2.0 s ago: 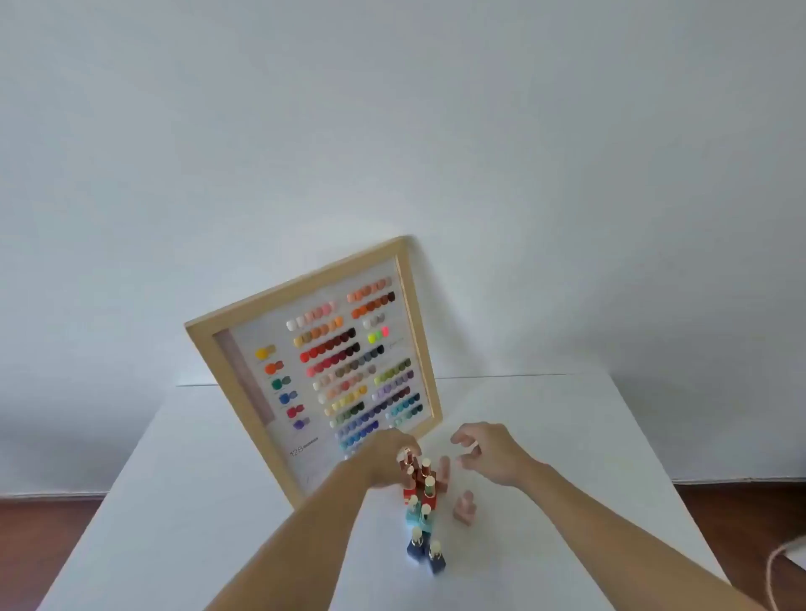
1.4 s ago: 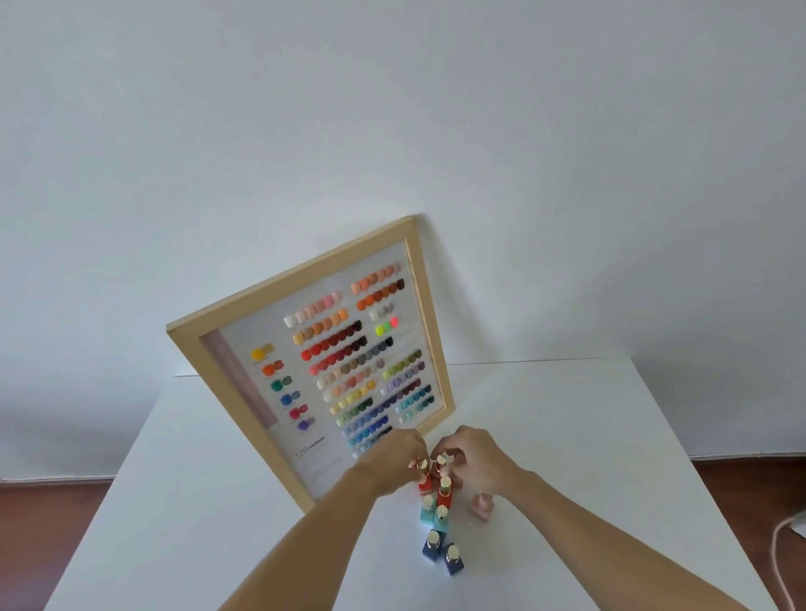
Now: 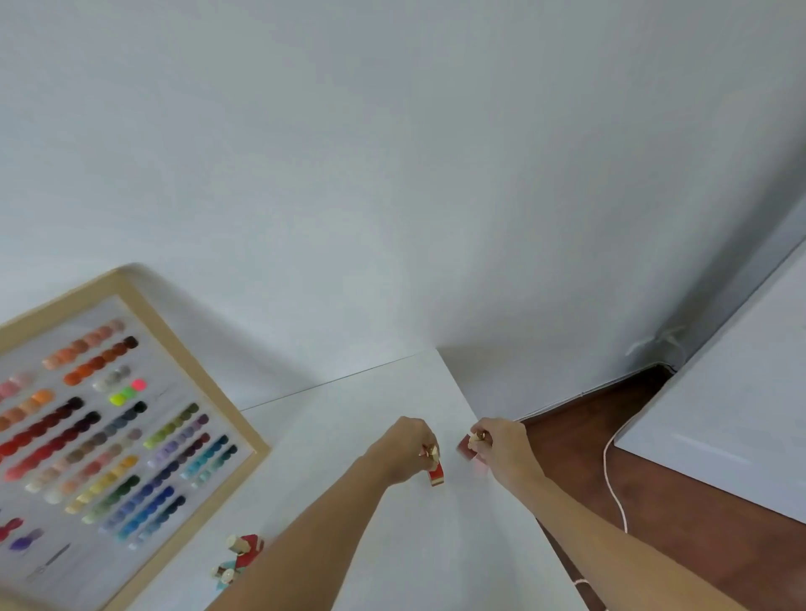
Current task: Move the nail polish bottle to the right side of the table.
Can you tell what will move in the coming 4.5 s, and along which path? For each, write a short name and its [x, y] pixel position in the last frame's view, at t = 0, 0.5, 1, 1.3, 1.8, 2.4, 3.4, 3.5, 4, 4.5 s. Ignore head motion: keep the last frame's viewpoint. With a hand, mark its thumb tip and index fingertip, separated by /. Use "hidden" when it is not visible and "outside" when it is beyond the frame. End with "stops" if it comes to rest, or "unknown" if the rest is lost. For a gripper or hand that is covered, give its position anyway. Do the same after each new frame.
red nail polish bottle: [436, 472] [448, 463] [452, 457] [445, 454] stops
turquoise nail polish bottle: [224, 576] [224, 576] [224, 576] [224, 576] [224, 576] [224, 576] hidden hidden [288, 575] [443, 507]
turquoise nail polish bottle: [241, 582] [241, 582] [241, 582] [241, 582] [241, 582] hidden [242, 588] [245, 590] [351, 573] [478, 507]
navy blue nail polish bottle: outside outside outside outside outside outside outside outside outside [443, 539]
navy blue nail polish bottle: outside outside outside outside outside outside [256, 607] [262, 604] [370, 591] [494, 523]
left hand: [431, 459]/[435, 450] [444, 452]/[445, 447] [448, 449]/[448, 445] [440, 442]/[440, 406] [209, 513]/[221, 483] outside/[235, 588] outside/[209, 607] outside/[208, 608] [275, 609]/[279, 602] [444, 532]/[444, 527]
right hand: [482, 446]/[478, 442] [472, 437]/[465, 437] [481, 445]/[470, 422] [483, 440]/[472, 416] [329, 534]/[313, 517] outside/[227, 562] [236, 576]/[234, 577] [245, 579]/[241, 581] [362, 570]/[351, 567] [498, 506]/[488, 499]

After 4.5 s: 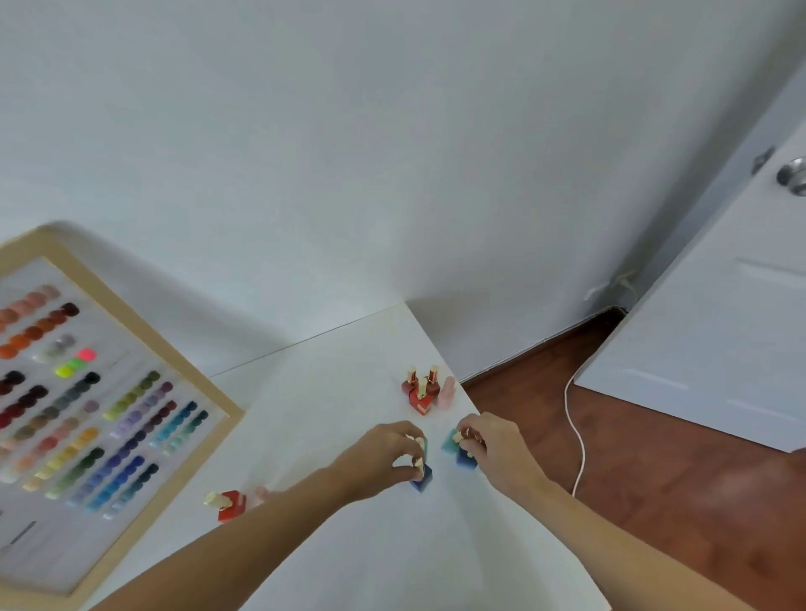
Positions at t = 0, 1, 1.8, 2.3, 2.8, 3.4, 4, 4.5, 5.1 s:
red nail polish bottle: [229, 505] [229, 505] [229, 505] [226, 511] [237, 512] [346, 479] [440, 463] [451, 457] [449, 466]
pale pink nail polish bottle: [259, 496] [259, 496] [259, 496] [262, 504] [270, 507] [386, 475] [471, 459] [475, 450] [465, 505]
turquoise nail polish bottle: [419, 447] [424, 410] [435, 409] [435, 409] [435, 409] [435, 409] [435, 409] [435, 409] hidden
turquoise nail polish bottle: [452, 443] [436, 416] [450, 411] [450, 411] [450, 411] [450, 411] [450, 411] [450, 411] hidden
navy blue nail polish bottle: [421, 475] [423, 432] [436, 433] stops
navy blue nail polish bottle: [467, 456] [446, 434] [458, 430] [458, 430] [458, 430] [458, 430] [458, 430] [458, 430] hidden
left hand: [421, 468]/[421, 463] [424, 438]/[428, 410] [227, 471]/[239, 442] [218, 499]/[234, 478] [229, 490]/[239, 476] [342, 459]/[350, 451] [443, 444]/[441, 444] [456, 436]/[458, 432] [386, 431]/[385, 406]
right hand: [470, 440]/[461, 435] [442, 425]/[436, 379] [313, 470]/[305, 439] [261, 498]/[244, 486] [279, 491]/[272, 493] [396, 462]/[388, 459] [485, 450]/[479, 454] [471, 440]/[465, 431] [430, 429]/[421, 415]

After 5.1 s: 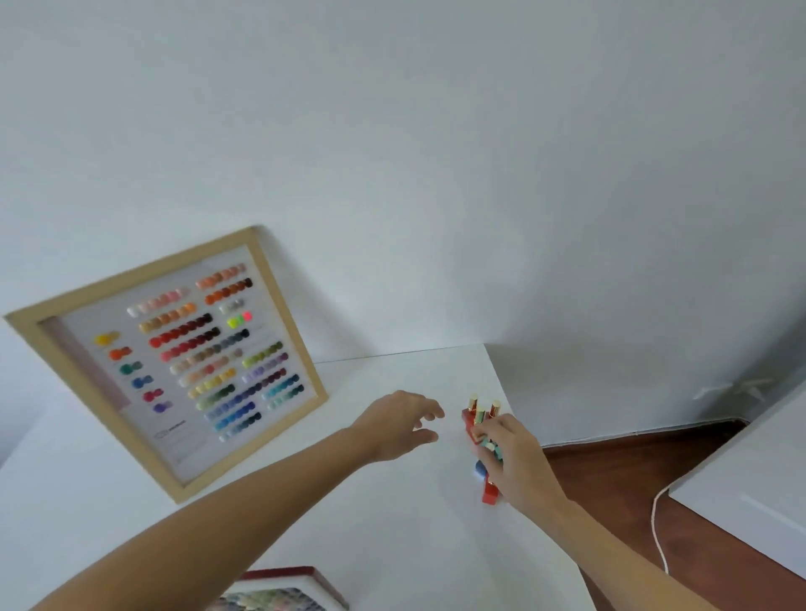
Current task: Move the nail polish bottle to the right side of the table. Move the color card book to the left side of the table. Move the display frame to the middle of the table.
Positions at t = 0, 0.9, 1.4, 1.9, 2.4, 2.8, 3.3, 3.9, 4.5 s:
red-covered color card book: [277, 592] [277, 592] [177, 609] outside outside outside outside outside outside
left hand: [437, 431]/[441, 413] outside/[23, 595] outside outside outside outside outside outside [115, 432]/[42, 379]
right hand: [476, 446]/[471, 432] [192, 581]/[198, 571] [206, 600]/[143, 584] [34, 573]/outside outside outside outside [33, 407]/[19, 386] [257, 358]/[254, 321]

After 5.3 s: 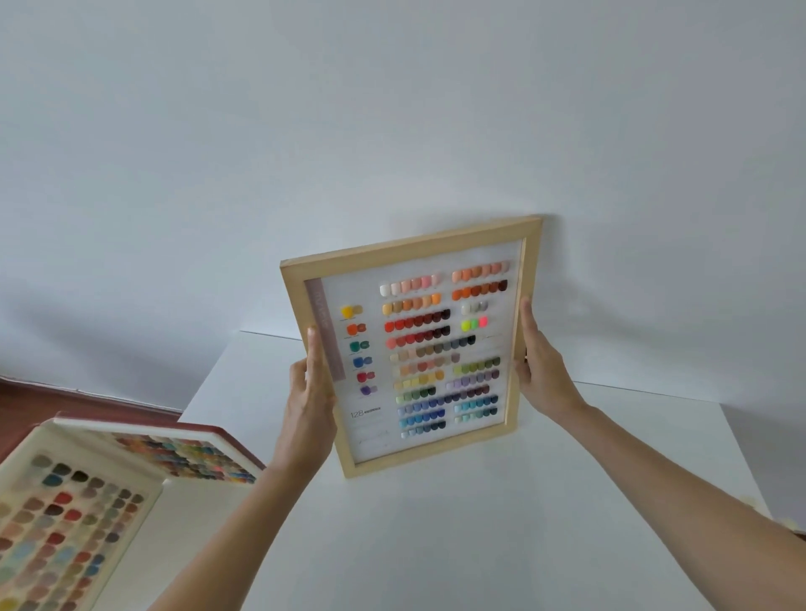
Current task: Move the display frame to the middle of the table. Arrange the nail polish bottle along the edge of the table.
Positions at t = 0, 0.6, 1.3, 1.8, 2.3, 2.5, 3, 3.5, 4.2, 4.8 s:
wooden nail color display frame: [418, 346] [464, 313] [466, 314] [442, 306] stops
pale pink nail polish bottle: hidden hidden hidden hidden hidden hidden [790, 558] [790, 558] outside outside
left hand: [338, 394]/[313, 332] [373, 324]/[365, 262] [374, 328]/[372, 260] [425, 383]/[428, 325] [577, 492]/[599, 439] [631, 530]/[655, 477] [734, 537]/[745, 496] [735, 508]/[765, 494] [735, 504]/[775, 502] [766, 513]/[770, 510]
right hand: [511, 356]/[529, 296] [552, 349]/[582, 295] [551, 358]/[583, 300] [631, 433]/[664, 372] outside outside outside outside/[799, 546] outside outside/[801, 570]

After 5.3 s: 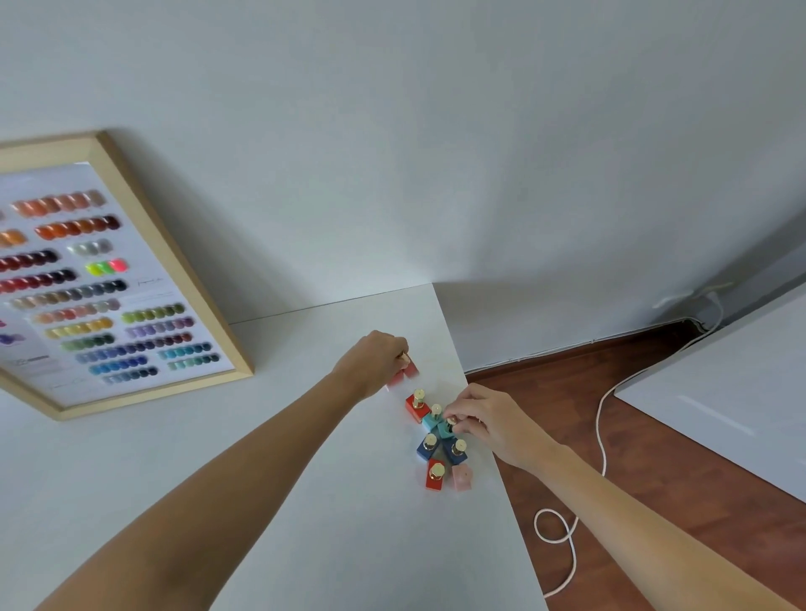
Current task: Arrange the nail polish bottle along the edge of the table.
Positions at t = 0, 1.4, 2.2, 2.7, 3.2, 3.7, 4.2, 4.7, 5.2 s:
dusty rose nail polish bottle: [408, 368] [350, 296] [348, 297] [350, 297] [352, 296] [351, 294] [347, 298] [352, 303] [356, 300]
turquoise nail polish bottle: [446, 427] [367, 291] stops
left hand: [402, 353]/[401, 355] [342, 290]/[344, 293] [325, 305]/[343, 287] [331, 300]/[345, 279] [350, 295]/[345, 274] [344, 284]/[336, 286] [360, 306]/[329, 289] [347, 316]/[346, 311] [346, 314]/[349, 313]
right hand: [455, 421]/[444, 415] [379, 285]/[368, 280] [394, 287]/[388, 282] [404, 285]/[385, 286] [392, 296]/[390, 286] [372, 285]/[369, 280] [395, 299]/[397, 276] [386, 296]/[395, 289] [380, 292]/[396, 291]

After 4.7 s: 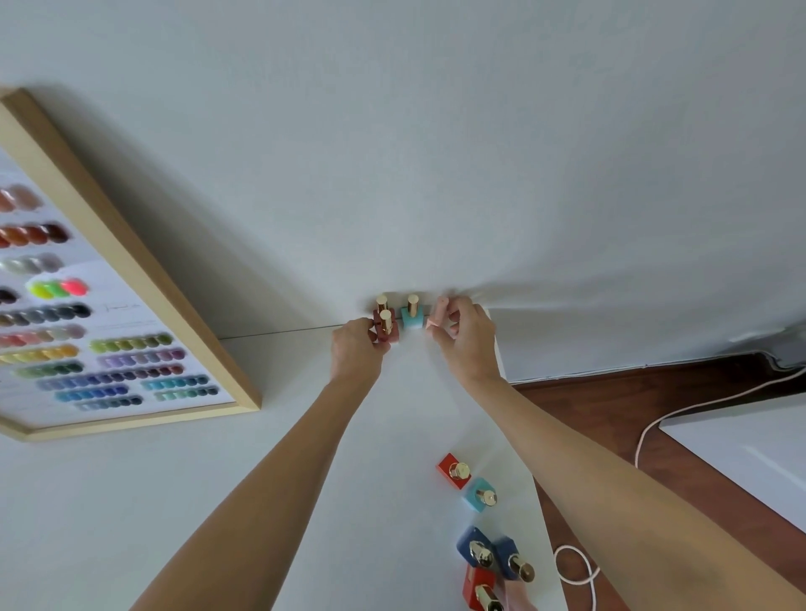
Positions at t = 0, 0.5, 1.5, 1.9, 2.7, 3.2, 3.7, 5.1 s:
red nail polish bottle: [455, 471] [455, 471] [455, 471] [458, 478] [363, 358] [362, 321] [368, 323] [370, 372]
red nail polish bottle: [481, 590] [481, 590] [481, 590] [481, 590] [481, 590] [481, 590] [481, 590] [474, 606]
turquoise nail polish bottle: [481, 495] [481, 495] [481, 495] [485, 496] [440, 359] [412, 330] [411, 333] [425, 376]
left hand: [380, 344]/[379, 337] [379, 341]/[382, 339] [444, 478]/[467, 438] [457, 474]/[466, 454] [354, 349]/[352, 340] [354, 314]/[354, 307] [358, 315]/[360, 306] outside
right hand: [431, 325]/[444, 318] [425, 319]/[444, 319] [491, 518]/[481, 498] [499, 501]/[497, 485] [453, 351]/[453, 348] [423, 322]/[424, 316] [423, 322]/[423, 316] [535, 583]/[518, 574]

